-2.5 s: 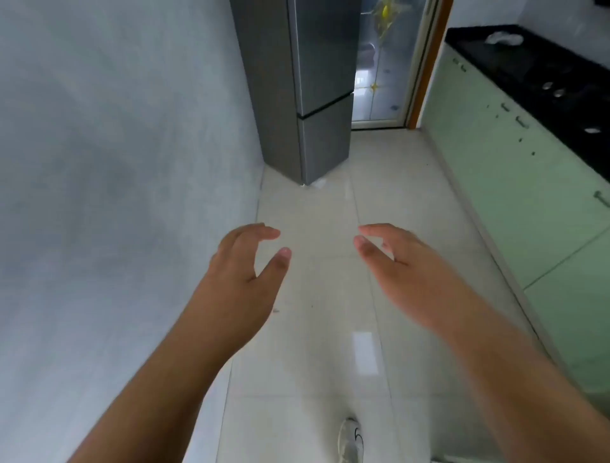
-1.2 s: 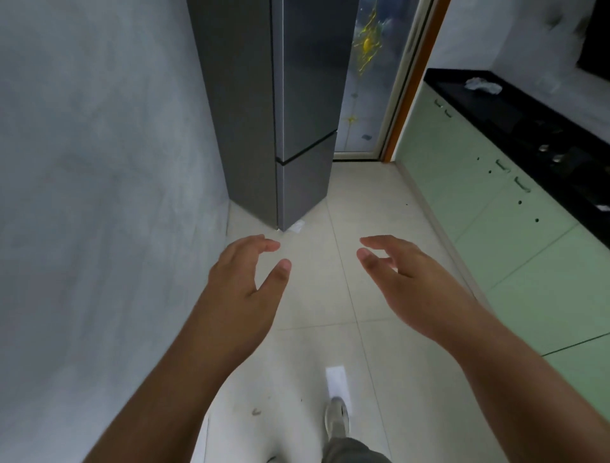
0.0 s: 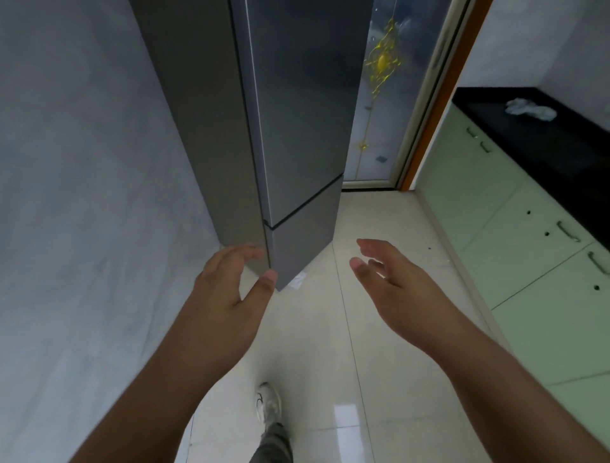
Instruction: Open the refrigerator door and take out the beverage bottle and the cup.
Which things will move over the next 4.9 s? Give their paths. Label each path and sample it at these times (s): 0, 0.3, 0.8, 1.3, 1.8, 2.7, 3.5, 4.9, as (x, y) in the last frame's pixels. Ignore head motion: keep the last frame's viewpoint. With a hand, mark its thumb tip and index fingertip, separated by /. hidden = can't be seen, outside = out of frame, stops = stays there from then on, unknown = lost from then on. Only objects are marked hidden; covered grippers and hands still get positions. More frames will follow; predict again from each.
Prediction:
grey upper refrigerator door: (303, 100) (303, 100) (303, 100) (303, 100) (303, 100) (286, 38) (307, 31) (414, 52)
left hand: (270, 269)/(268, 247) (267, 192)/(266, 178) (268, 135)/(268, 127) (282, 95)/(275, 89) (279, 56)/(262, 55) (252, 40)/(232, 38) (265, 74)/(250, 71) (462, 97)/(457, 81)
right hand: (356, 258)/(359, 235) (328, 189)/(337, 178) (316, 135)/(322, 133) (325, 93)/(321, 94) (297, 44)/(284, 43) (258, 54)/(255, 58) (256, 67)/(248, 47) (518, 85)/(521, 56)

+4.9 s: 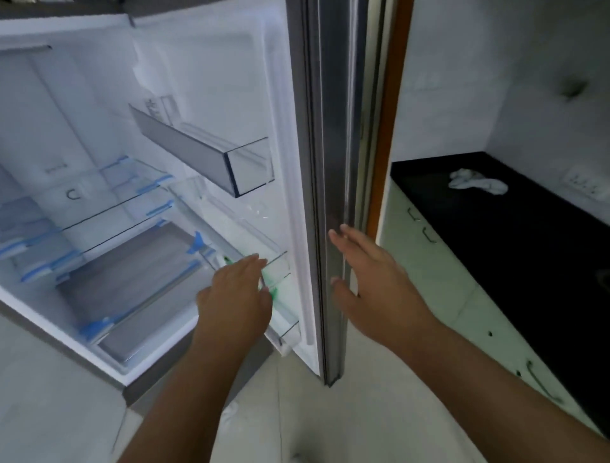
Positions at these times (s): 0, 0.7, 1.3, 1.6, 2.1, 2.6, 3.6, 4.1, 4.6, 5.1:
green beverage bottle with yellow cap: (267, 284) (267, 284) (267, 284) (267, 284) (267, 284) (267, 284) (276, 266) (269, 247) (212, 236) (135, 261)
left hand: (266, 283)/(263, 251) (338, 216)/(341, 196) (197, 213)/(188, 202) (155, 256)/(142, 250) (168, 270)/(158, 264) (181, 254)/(179, 247) (188, 240)/(184, 233) (194, 237)/(186, 228) (187, 241)/(160, 224) (137, 245)/(105, 233)
right hand: (333, 274)/(332, 223) (349, 192)/(348, 180) (229, 189)/(224, 183) (205, 221)/(196, 217) (212, 241)/(208, 237) (229, 241)/(232, 238) (246, 251)/(248, 242) (225, 236)/(225, 225) (170, 224)/(171, 214) (87, 225)/(87, 215)

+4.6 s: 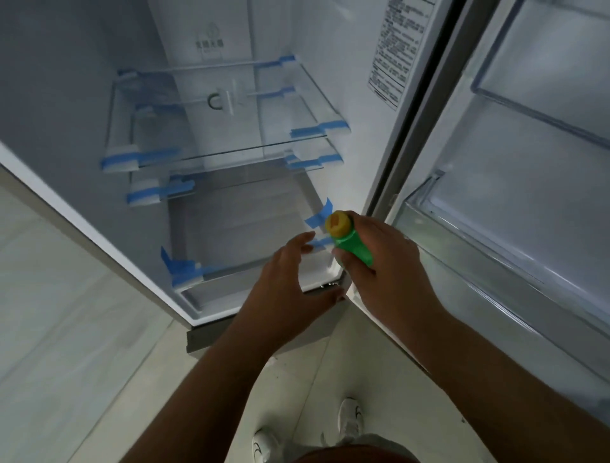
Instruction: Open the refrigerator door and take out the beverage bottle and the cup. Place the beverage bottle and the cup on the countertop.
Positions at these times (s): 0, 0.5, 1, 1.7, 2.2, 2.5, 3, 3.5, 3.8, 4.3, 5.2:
green beverage bottle with yellow cap: (362, 253) (246, 261) (138, 240) (107, 154) (115, 139) (115, 141) (114, 143) (141, 139) (176, 159) (302, 285) hidden
small clear glass cup with green handle: (233, 98) (233, 98) (233, 98) (233, 98) (233, 98) (228, 98) (221, 103) (238, 101) (266, 142) (402, 426) hidden
left hand: (346, 290)/(315, 230) (279, 292)/(238, 237) (165, 262)/(119, 229) (136, 133)/(88, 121) (134, 111)/(93, 99) (134, 116)/(91, 103) (135, 115)/(92, 106) (156, 128)/(121, 107) (182, 166)/(150, 136) (295, 351)/(293, 291) unknown
right hand: (334, 249)/(340, 225) (217, 254)/(224, 206) (52, 218)/(71, 164) (194, 94)/(229, 53) (205, 93)/(245, 62) (211, 101)/(236, 79) (201, 106)/(221, 86) (213, 107)/(235, 78) (229, 146)/(264, 117) (344, 410)/(437, 406) unknown

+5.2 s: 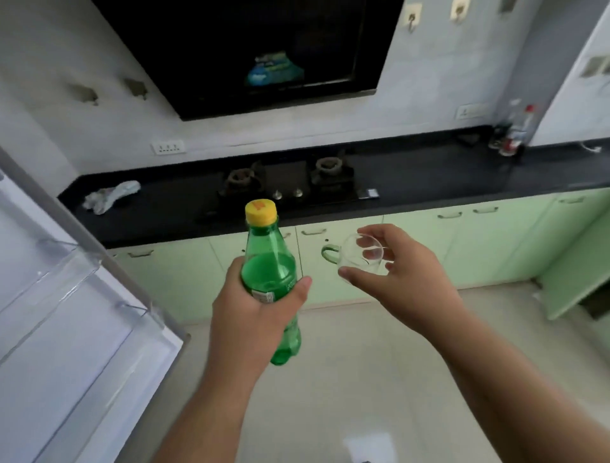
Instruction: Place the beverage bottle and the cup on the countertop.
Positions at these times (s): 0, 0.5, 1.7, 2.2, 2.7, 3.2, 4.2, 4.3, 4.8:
green beverage bottle with yellow cap: (271, 284) (341, 294) (422, 243) (408, 204) (422, 182) (428, 172) (418, 181) (418, 184) (417, 188)
small clear glass cup with green handle: (360, 255) (460, 311) (548, 219) (494, 167) (516, 143) (520, 129) (473, 145) (468, 149) (458, 166)
left hand: (309, 280)/(279, 272) (390, 312)/(358, 290) (494, 218)/(464, 207) (452, 166)/(433, 157) (480, 141)/(462, 135) (488, 127)/(466, 128) (447, 148)/(434, 141) stops
right hand: (341, 270)/(357, 232) (432, 319)/(467, 285) (527, 222)/(556, 198) (477, 167)/(499, 153) (503, 143)/(517, 133) (511, 130)/(520, 121) (468, 145)/(472, 139) (463, 148)/(467, 143) (455, 164)/(457, 160)

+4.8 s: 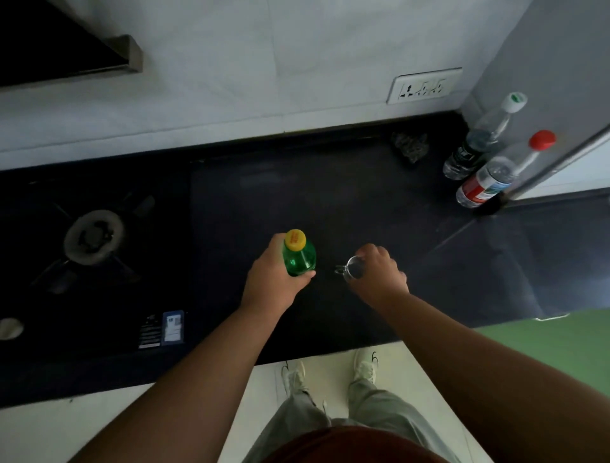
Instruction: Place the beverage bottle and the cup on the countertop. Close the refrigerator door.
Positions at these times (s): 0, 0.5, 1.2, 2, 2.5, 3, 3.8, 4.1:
small clear glass cup with green handle: (356, 268) (353, 278) (355, 284) (355, 284) hidden hidden hidden hidden
left hand: (315, 273)/(293, 240) (317, 275)/(295, 239) (273, 241)/(262, 207) outside unknown
right hand: (346, 276)/(357, 254) (346, 297)/(353, 262) (337, 212)/(340, 185) (198, 397)/(172, 352) unknown

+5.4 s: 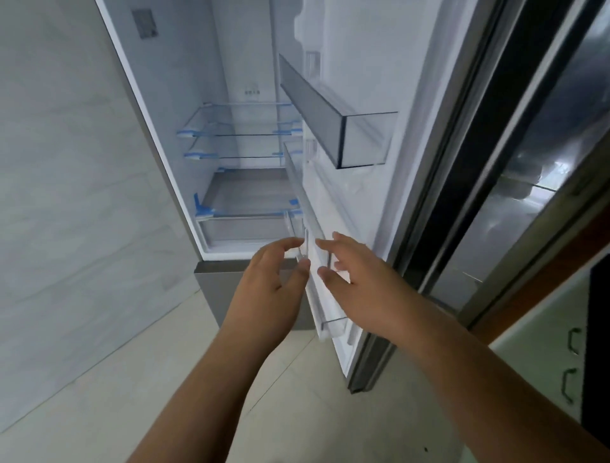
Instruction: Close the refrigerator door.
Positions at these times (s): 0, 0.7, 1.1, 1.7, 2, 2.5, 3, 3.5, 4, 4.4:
grey upper refrigerator door: (367, 172) (278, 172) (275, 171) (235, 154) (229, 136) (220, 127) (229, 112) (235, 105) (243, 100) (246, 110)
left hand: (306, 256)/(303, 235) (282, 259)/(280, 243) (258, 265)/(236, 227) (186, 247)/(167, 216) (149, 227)/(132, 196) (124, 193)/(108, 165) (124, 166)/(100, 145) (131, 152)/(107, 129) (139, 143)/(120, 120) (150, 140)/(145, 128)
right hand: (320, 265)/(316, 234) (303, 273)/(288, 271) (303, 254)/(285, 222) (190, 236)/(182, 207) (173, 205)/(170, 187) (165, 180)/(175, 157) (178, 156)/(191, 133) (186, 145)/(197, 119) (187, 135)/(199, 111) (187, 135)/(204, 116)

